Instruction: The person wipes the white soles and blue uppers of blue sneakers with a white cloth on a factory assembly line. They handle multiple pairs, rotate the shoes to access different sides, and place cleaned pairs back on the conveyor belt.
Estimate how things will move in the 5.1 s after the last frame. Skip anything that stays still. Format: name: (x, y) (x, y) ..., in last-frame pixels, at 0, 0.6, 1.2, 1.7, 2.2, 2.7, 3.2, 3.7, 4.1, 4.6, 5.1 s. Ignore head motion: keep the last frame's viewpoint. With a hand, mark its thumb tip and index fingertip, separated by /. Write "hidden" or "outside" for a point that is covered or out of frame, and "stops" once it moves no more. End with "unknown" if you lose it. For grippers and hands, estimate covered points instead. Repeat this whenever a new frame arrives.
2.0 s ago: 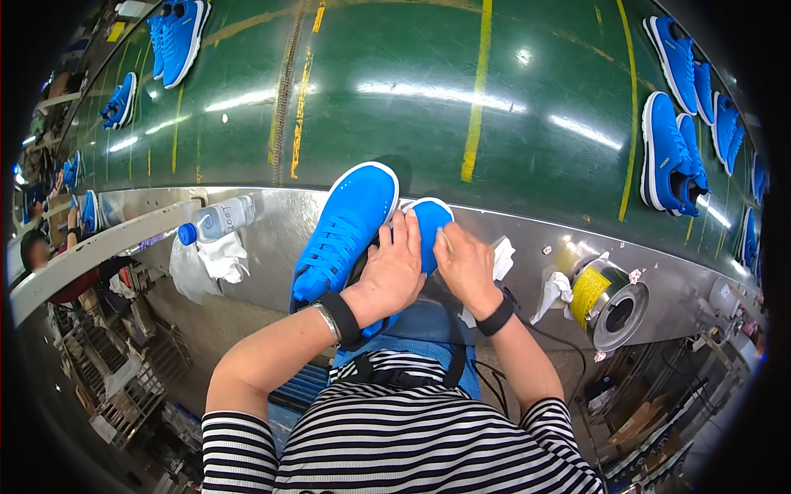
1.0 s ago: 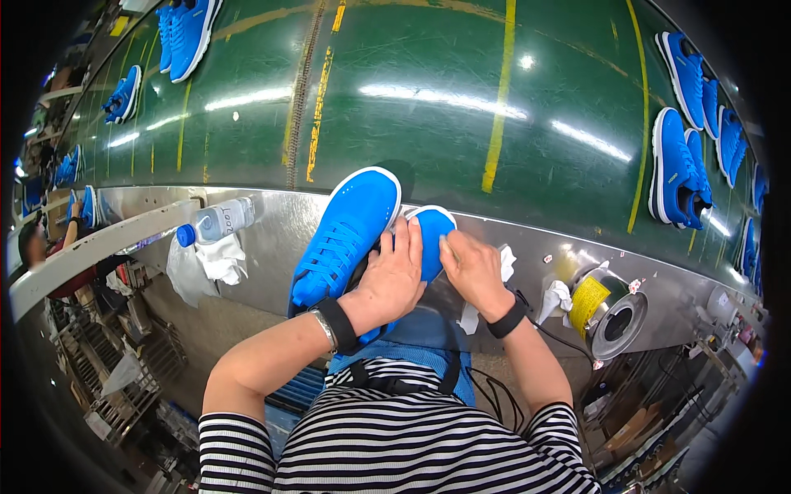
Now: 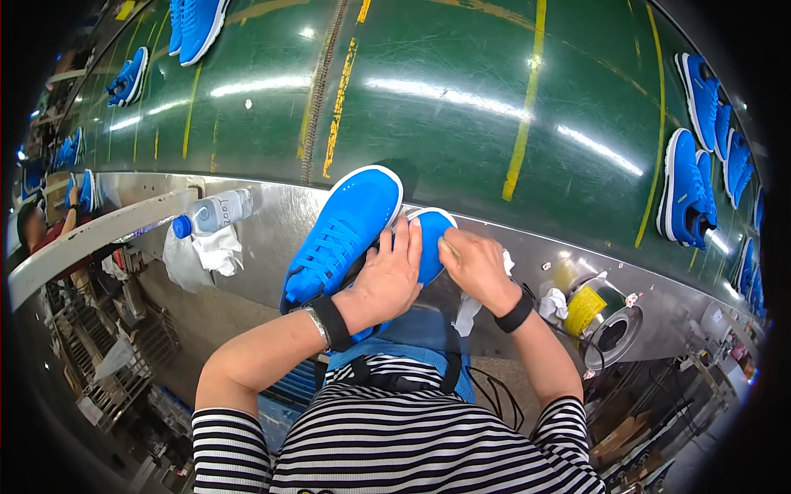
small off-white rubber eraser: (449, 245) (450, 250) (495, 172) (486, 211) hidden hidden hidden hidden hidden hidden (452, 229)
large white rag: (502, 264) (502, 264) (502, 264) (543, 230) (523, 299) (529, 301) stops
right hand: (442, 240)/(455, 245) (443, 249)/(454, 253) (473, 184)/(480, 179) (490, 208)/(497, 206) (528, 299)/(532, 297) (441, 221)/(446, 231) (438, 237)/(444, 245) (439, 229)/(445, 237) (438, 224)/(446, 236) (437, 236)/(447, 246) (470, 207)/(457, 215)

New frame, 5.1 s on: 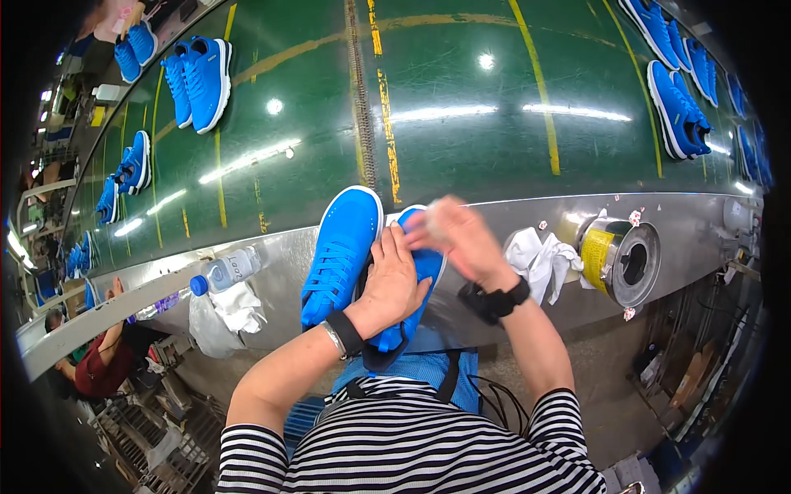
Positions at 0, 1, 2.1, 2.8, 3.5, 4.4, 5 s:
small off-white rubber eraser: (435, 220) (421, 237) (425, 223) (423, 221) (416, 217) (434, 239) (482, 173)
right hand: (442, 194)/(435, 206) (428, 240)/(431, 236) (431, 230)/(437, 228) (427, 227)/(436, 227) (426, 223)/(433, 222) (433, 237)/(441, 235) (472, 175)/(463, 175)

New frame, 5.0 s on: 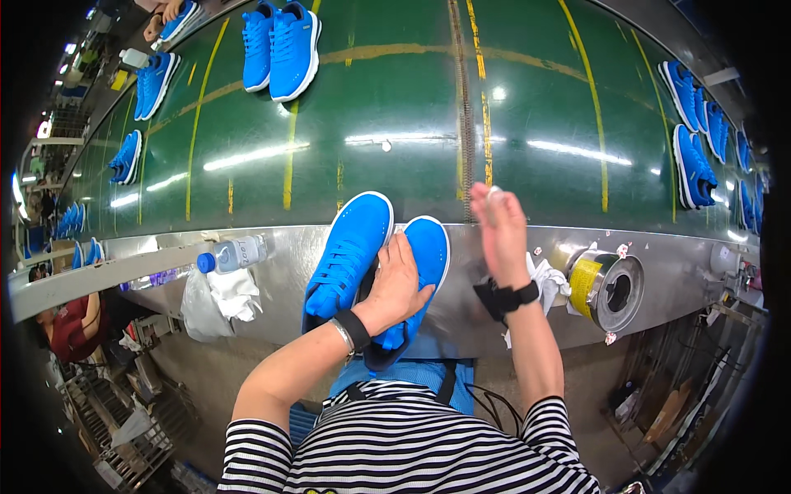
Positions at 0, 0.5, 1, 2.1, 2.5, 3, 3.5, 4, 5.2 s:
small off-white rubber eraser: (493, 194) (466, 245) (464, 264) (497, 285) stops
small white cloth wad: hidden hidden hidden (612, 313) (603, 287) (628, 296) (450, 241) (447, 247) (471, 296)
left hand: (428, 285)/(399, 232) (423, 279)/(398, 227) (424, 279)/(399, 226) (416, 282)/(417, 220) (413, 280)/(416, 219) (423, 281)/(425, 222) (433, 283)/(417, 224) stops
right hand: (481, 196)/(473, 195) (459, 237)/(459, 239) (451, 265)/(455, 265) (607, 305)/(608, 304) (603, 286)/(605, 285) (622, 288)/(622, 284) (447, 243)/(448, 236) (450, 254)/(446, 246) (470, 291)/(471, 286)

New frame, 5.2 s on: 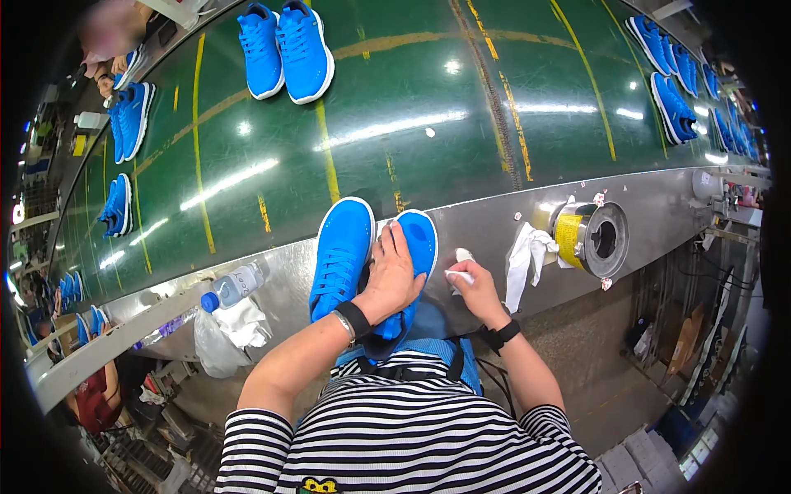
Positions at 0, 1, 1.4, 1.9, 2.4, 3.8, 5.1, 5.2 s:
blue sneaker with white sole: (341, 259) (341, 259) (347, 267) (347, 269) (346, 265) (327, 266) (331, 281) (332, 275)
blue sneaker with white sole: (404, 278) (399, 280) (410, 271) (428, 266) (422, 256) (424, 255) (408, 253) (406, 252)
left hand: (422, 276)/(390, 224) (324, 294)/(307, 244) (332, 305)/(339, 284) (337, 307)/(345, 288) (337, 309)/(345, 285) (326, 317)/(291, 275) (292, 274)/(317, 276) (299, 279)/(313, 270)
right hand: (458, 272)/(457, 266) (458, 300)/(473, 267) (419, 301)/(422, 275) (447, 293)/(437, 278) (443, 282)/(429, 265) (444, 282)/(436, 259) (438, 246)/(422, 252) (432, 254)/(421, 249)

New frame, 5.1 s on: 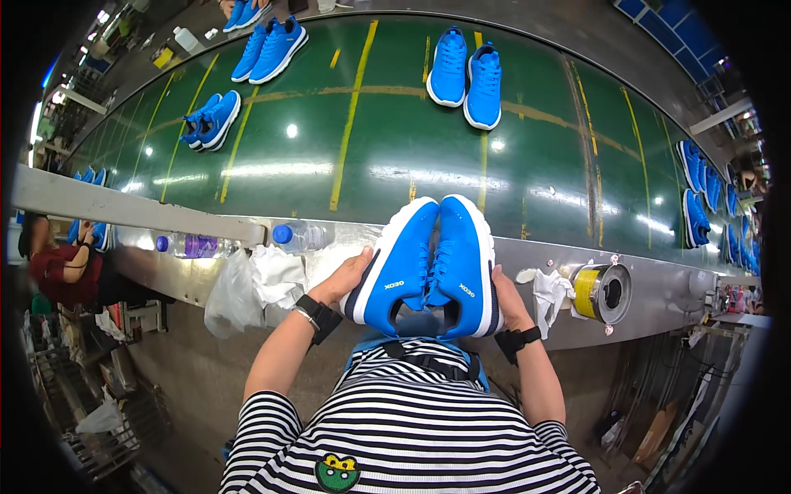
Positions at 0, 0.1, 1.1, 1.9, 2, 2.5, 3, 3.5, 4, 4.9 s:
blue sneaker with white sole: (395, 267) (400, 261) (399, 264) (398, 263) (401, 263) (413, 262) (409, 261) (402, 263) (434, 266) (437, 264)
small white cloth wad: hidden hidden (452, 242) (410, 235) (421, 218) (539, 261) (612, 292) (607, 284) (481, 265) (418, 292)
left hand: (370, 246)/(380, 260) (374, 252)/(379, 254) (381, 266)/(376, 243) (390, 272)/(386, 248) (391, 272)/(387, 247) (394, 267)/(392, 246) (382, 258)/(380, 245) (373, 256)/(374, 251) (412, 255)/(415, 240) (420, 257)/(423, 240)
right hand: (496, 262)/(475, 268) (488, 268)/(476, 266) (464, 249)/(464, 239) (411, 233)/(414, 234) (416, 225)/(419, 227) (421, 241)/(422, 243) (613, 293)/(615, 291) (613, 289)/(610, 289) (487, 267)/(488, 262) (421, 300)/(420, 296)

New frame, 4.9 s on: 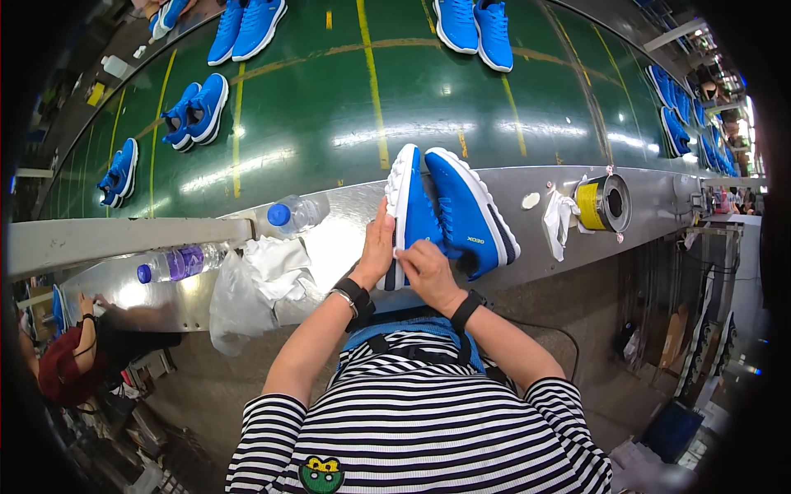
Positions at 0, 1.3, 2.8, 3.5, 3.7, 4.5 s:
blue sneaker with white sole: (409, 216) (403, 219) (450, 133) (503, 89) stops
blue sneaker with white sole: (470, 214) (470, 214) (518, 134) (539, 98) stops
small white cloth wad: (398, 252) (510, 248) hidden hidden hidden hidden
pair of blue sneakers: (198, 114) (198, 114) (198, 114) (198, 114) (251, 82) (423, 131)
left hand: (389, 215)/(388, 196) (376, 211)/(375, 198) (428, 125)/(451, 125) (319, 75)/(302, 68) (246, 128)/(239, 115) (403, 212)/(379, 187)
right hand: (403, 260)/(401, 256) (511, 249)/(510, 245) (543, 127)/(518, 119) (574, 134)/(577, 129) (575, 143)/(573, 139) (514, 226)/(507, 214)

